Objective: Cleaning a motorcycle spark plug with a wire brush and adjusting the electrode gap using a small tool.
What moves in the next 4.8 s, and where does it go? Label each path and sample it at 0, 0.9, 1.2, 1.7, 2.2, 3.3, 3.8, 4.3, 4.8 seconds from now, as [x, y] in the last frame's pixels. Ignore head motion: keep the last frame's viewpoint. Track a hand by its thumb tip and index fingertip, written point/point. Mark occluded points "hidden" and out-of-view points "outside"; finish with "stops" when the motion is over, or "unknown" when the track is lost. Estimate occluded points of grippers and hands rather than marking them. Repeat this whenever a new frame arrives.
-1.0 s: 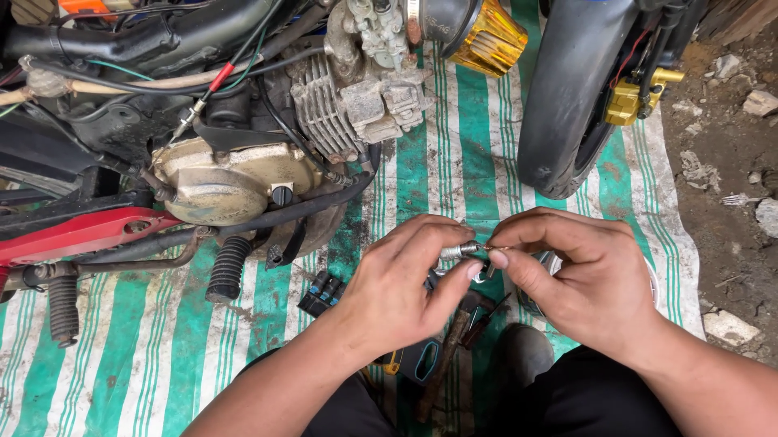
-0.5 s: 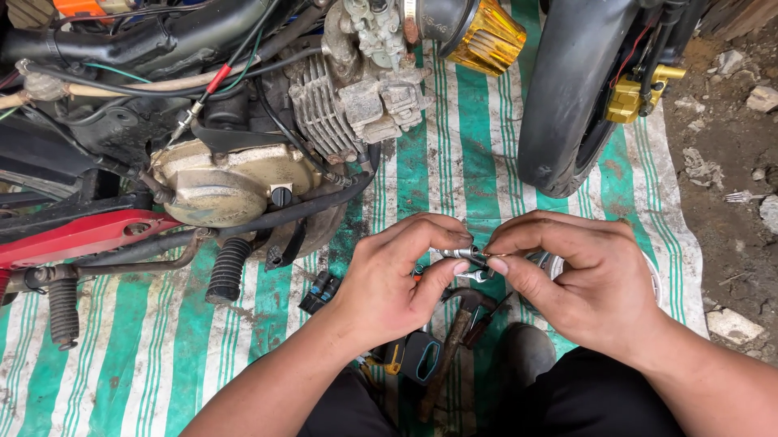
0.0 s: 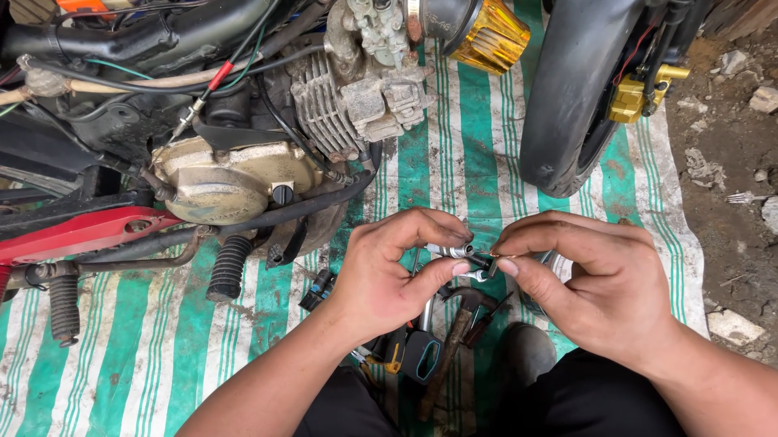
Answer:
spark plug: [452, 251] [468, 261] [467, 260] [469, 261] [472, 266] [466, 260] [460, 257] stops
left hand: [461, 269]/[447, 252] [464, 279]/[442, 262] [461, 274]/[444, 261] [464, 278]/[450, 260] [465, 279]/[458, 262] [464, 273]/[467, 250] [455, 270]/[460, 244] [461, 273]/[460, 243] [468, 283]/[463, 243]
right hand: [510, 269]/[508, 259] [513, 284]/[506, 274] [509, 283]/[504, 274] [510, 285]/[502, 273] [510, 285]/[504, 274] [510, 276]/[512, 265] [511, 276]/[513, 267] [508, 277]/[504, 271] [502, 280]/[505, 277]

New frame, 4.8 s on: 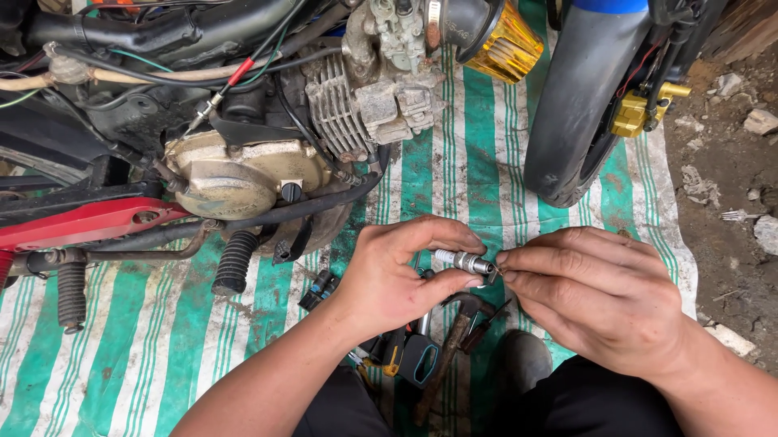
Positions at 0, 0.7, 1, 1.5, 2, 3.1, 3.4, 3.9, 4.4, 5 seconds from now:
spark plug: [463, 261] [459, 262] [428, 248] [420, 241] [441, 264] [448, 260] [447, 233] [532, 255] hidden hidden
left hand: [475, 286]/[471, 245] [471, 289]/[467, 247] [475, 279]/[475, 233] [456, 254]/[462, 221] [476, 272]/[478, 239] [479, 286]/[488, 239] [446, 247]/[467, 227] [533, 267]/[533, 250] [507, 250]/[505, 240] [417, 178]/[474, 176]
right hand: [510, 283]/[513, 279] [515, 282]/[526, 283] [518, 279]/[518, 271] [518, 278]/[521, 271] [508, 283]/[515, 271] [516, 291]/[519, 280] [625, 221]/[617, 213] [592, 267]/[583, 256] [578, 233]/[577, 232] [448, 233]/[449, 157]

